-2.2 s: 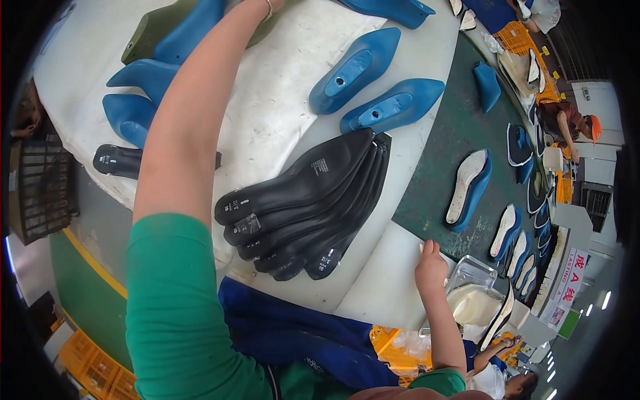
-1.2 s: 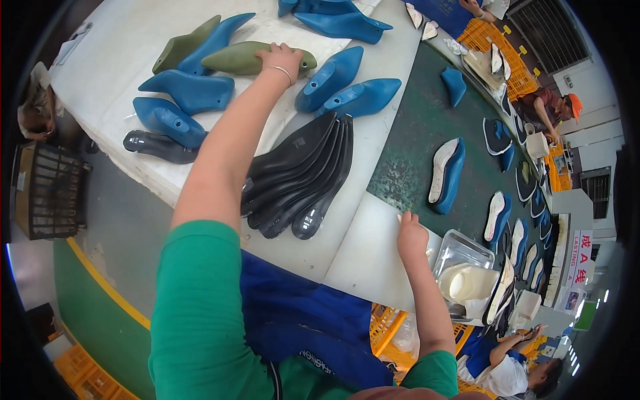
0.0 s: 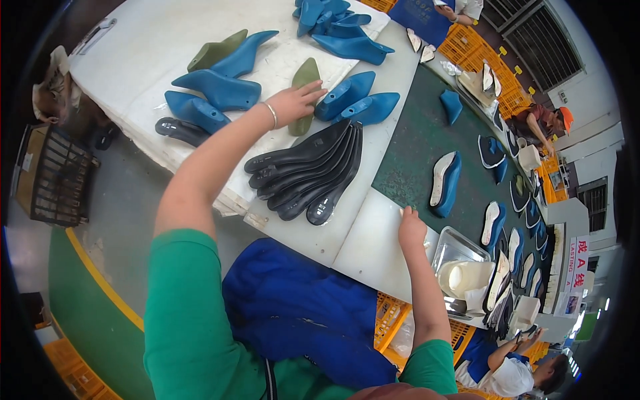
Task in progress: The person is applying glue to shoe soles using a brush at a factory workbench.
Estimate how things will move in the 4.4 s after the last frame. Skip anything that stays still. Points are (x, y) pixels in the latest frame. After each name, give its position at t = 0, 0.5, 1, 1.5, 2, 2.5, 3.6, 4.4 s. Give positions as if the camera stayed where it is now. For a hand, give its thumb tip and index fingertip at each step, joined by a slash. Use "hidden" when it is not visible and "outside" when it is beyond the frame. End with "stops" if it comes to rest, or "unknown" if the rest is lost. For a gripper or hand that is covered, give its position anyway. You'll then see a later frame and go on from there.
wooden glue brush: (402, 212) (401, 206) (406, 205) (446, 271) (464, 283) (460, 290) (438, 246) (440, 254)
black sole with white underside: (300, 151) (303, 149) (310, 166) (308, 167) (286, 160) (312, 181) (368, 270) (364, 264)
stack of black soles: (317, 179) (324, 174) (338, 188) (335, 186) stops
left hand: (299, 112)/(306, 109) (298, 171)/(292, 150) (298, 200)/(288, 173) (300, 182)/(285, 164) (277, 156)/(283, 152) (297, 189)/(306, 160) (344, 287)/(357, 269) (338, 284)/(350, 269)
right hand: (406, 218)/(407, 213) (404, 214)/(406, 208) (408, 213)/(411, 206) (467, 260)/(455, 262) (467, 280)/(465, 280) (464, 288)/(460, 288) (435, 241)/(431, 242) (441, 243)/(436, 243)

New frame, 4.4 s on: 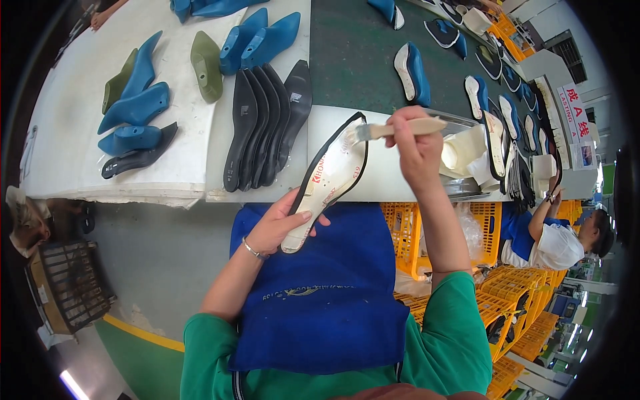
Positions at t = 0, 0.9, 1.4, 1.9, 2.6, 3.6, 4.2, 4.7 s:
wooden glue brush: (400, 129) (416, 103) (401, 120) (388, 135) (342, 183) (342, 150) (344, 164) (371, 102)
black sole with white underside: (328, 180) (327, 179) (326, 174) (322, 175) (308, 182) (311, 178) (315, 176) (324, 176)
left hand: (311, 213)/(320, 192) (307, 215)/(317, 190) (307, 209)/(316, 183) (310, 200)/(315, 172) (308, 197)/(307, 165) (313, 202)/(311, 170) (312, 202)/(311, 169) (315, 209)/(316, 175)
right hand: (393, 117)/(389, 120) (412, 94)/(406, 100) (401, 109)/(395, 117) (383, 130)/(379, 134) (337, 172)/(339, 176) (329, 147)/(332, 155) (332, 163)/(333, 162) (367, 89)/(367, 98)

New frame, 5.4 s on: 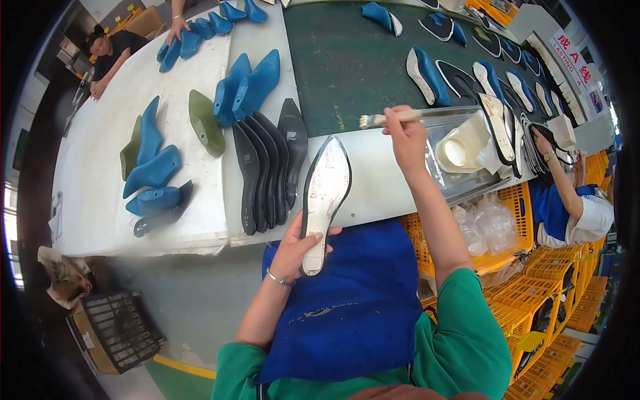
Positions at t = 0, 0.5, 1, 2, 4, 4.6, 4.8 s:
wooden glue brush: (390, 118) (392, 169) (384, 177) hidden (375, 186) (384, 178) (391, 174)
black sole with white underside: (324, 202) (332, 169) (330, 171) (330, 171) (335, 79) (345, 78) (345, 78)
blue shoe last: (257, 85) (257, 85) (261, 84) (335, 78) (364, 79) stops
left hand: (321, 233)/(319, 204) (326, 187)/(314, 161) (258, 118)/(249, 102) (339, 102)/(343, 89) (337, 82)/(331, 82) (359, 172)/(353, 149) (359, 178)/(352, 153)
right hand: (386, 112)/(386, 116) (388, 178)/(387, 162) (380, 191)/(382, 171) unknown

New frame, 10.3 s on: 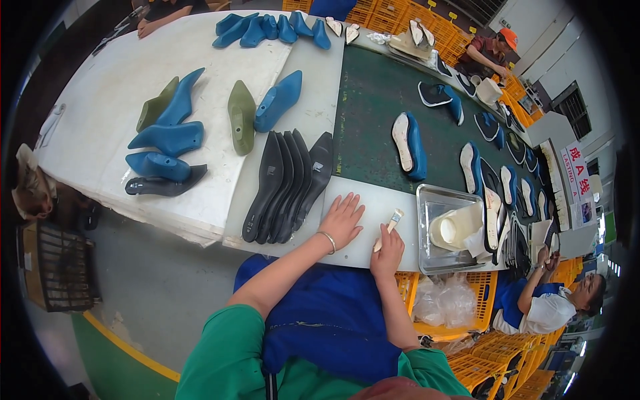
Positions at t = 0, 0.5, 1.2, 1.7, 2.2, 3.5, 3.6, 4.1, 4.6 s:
stack of black soles: (287, 187) (287, 187) (287, 187) (283, 178) (262, 177) (293, 205) stops
black sole with white underside: (167, 186) (167, 186) (167, 186) (167, 186) (167, 186) (178, 183) (193, 184) (265, 188) (261, 188)

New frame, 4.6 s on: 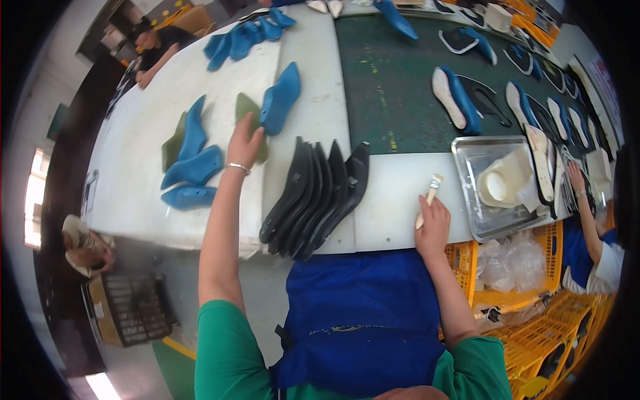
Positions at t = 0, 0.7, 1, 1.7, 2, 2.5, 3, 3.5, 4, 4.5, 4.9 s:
olive green shoe last: (250, 122) (250, 122) (250, 122) (250, 122) (250, 122) (250, 122) (263, 117) stops
wooden glue brush: (429, 200) (422, 202) (422, 202) (421, 202) (423, 200) (424, 200) (426, 200) (459, 206) (510, 187) (507, 203) (416, 222)
blue shoe last: (280, 99) (319, 79) (356, 92) (361, 102) (371, 107) stops
black sole with white underside: (288, 191) (288, 191) (288, 191) (288, 191) (288, 191) (288, 191) (288, 191) (280, 184) (291, 184) (385, 219) (377, 224)
left hand: (260, 130)/(249, 115) (327, 103)/(311, 73) (354, 120)/(363, 94) (361, 123)/(352, 104) (292, 104)/(288, 96) (235, 151)/(224, 153) (271, 123)/(262, 118) (279, 208)/(271, 192) (267, 196)/(296, 177) (358, 233)/(379, 225) (353, 241)/(373, 227)

